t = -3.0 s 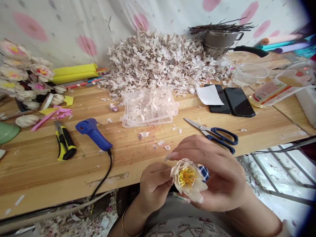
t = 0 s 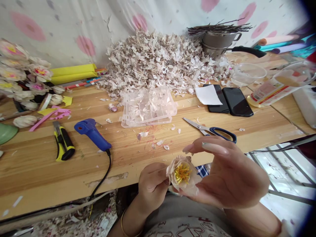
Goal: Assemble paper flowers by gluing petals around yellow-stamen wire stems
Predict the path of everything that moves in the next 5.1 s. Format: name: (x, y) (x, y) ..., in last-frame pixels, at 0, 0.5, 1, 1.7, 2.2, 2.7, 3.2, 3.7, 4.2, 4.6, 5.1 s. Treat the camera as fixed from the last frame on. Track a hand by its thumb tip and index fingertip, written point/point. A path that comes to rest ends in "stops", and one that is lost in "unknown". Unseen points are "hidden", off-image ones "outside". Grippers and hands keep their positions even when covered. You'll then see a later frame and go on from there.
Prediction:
pale flower with yellow stamens on a wire stem: (182, 174) (182, 175) (173, 166) (171, 162) (176, 164) (175, 163) (175, 172) (178, 172) (179, 173) (179, 174) (178, 175)
left hand: (175, 177)/(184, 171) (173, 187)/(182, 172) unknown

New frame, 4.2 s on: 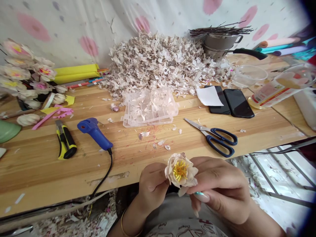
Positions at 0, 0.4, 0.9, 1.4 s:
pale flower with yellow stamens on a wire stem: (180, 172) (180, 173) (179, 174) (165, 138)
left hand: (179, 178)/(184, 176) (175, 175)/(182, 179) (176, 172)/(177, 183) (172, 164)/(178, 174)
right hand: (201, 201)/(179, 195) (202, 201)/(185, 203) (198, 196)/(182, 191) (203, 154)/(197, 163)

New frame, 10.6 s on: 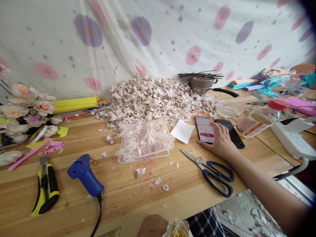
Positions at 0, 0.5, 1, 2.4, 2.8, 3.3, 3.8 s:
right hand: (198, 141)/(209, 122) (226, 127)/(224, 128) (233, 127)/(234, 135) outside outside/(165, 235) outside outside

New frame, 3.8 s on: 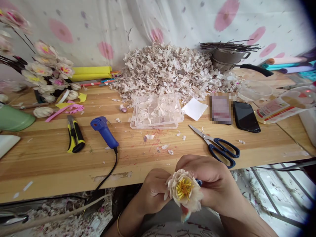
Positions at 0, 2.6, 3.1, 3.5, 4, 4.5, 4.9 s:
pale flower with yellow stamens on a wire stem: (184, 190) hidden (179, 226) (168, 212) (157, 198) (136, 148) (138, 146)
blue hot glue gun: (104, 131) (104, 131) (104, 131) (104, 126) (185, 124) (179, 153) (172, 190)
right hand: (179, 212)/(173, 200) (189, 137)/(186, 137) (112, 157)/(123, 141) (106, 137)/(112, 139) (180, 136)/(176, 131) unknown

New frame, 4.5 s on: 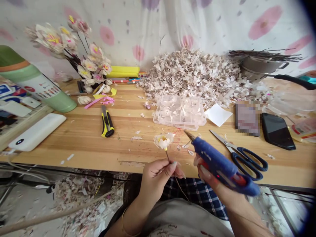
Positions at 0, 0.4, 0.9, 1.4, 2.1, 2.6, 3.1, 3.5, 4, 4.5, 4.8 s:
pale flower with yellow stamens on a wire stem: (163, 142) (165, 140) (166, 140) (165, 140) (166, 140) (128, 140) (135, 142) (136, 136) (146, 134) (148, 134) (149, 134)
blue hot glue gun: (212, 151) (207, 181) (205, 184) (205, 182) (208, 181) (202, 136) (133, 118) (135, 123) stops
left hand: (177, 163)/(181, 172) (177, 161)/(182, 171) (178, 163)/(182, 172) (179, 163)/(185, 169) (180, 164)/(184, 171) (153, 163)/(159, 166) (157, 167)/(163, 173) (155, 159)/(161, 163) (161, 154)/(166, 159) (162, 154)/(166, 160) (163, 154)/(167, 161)

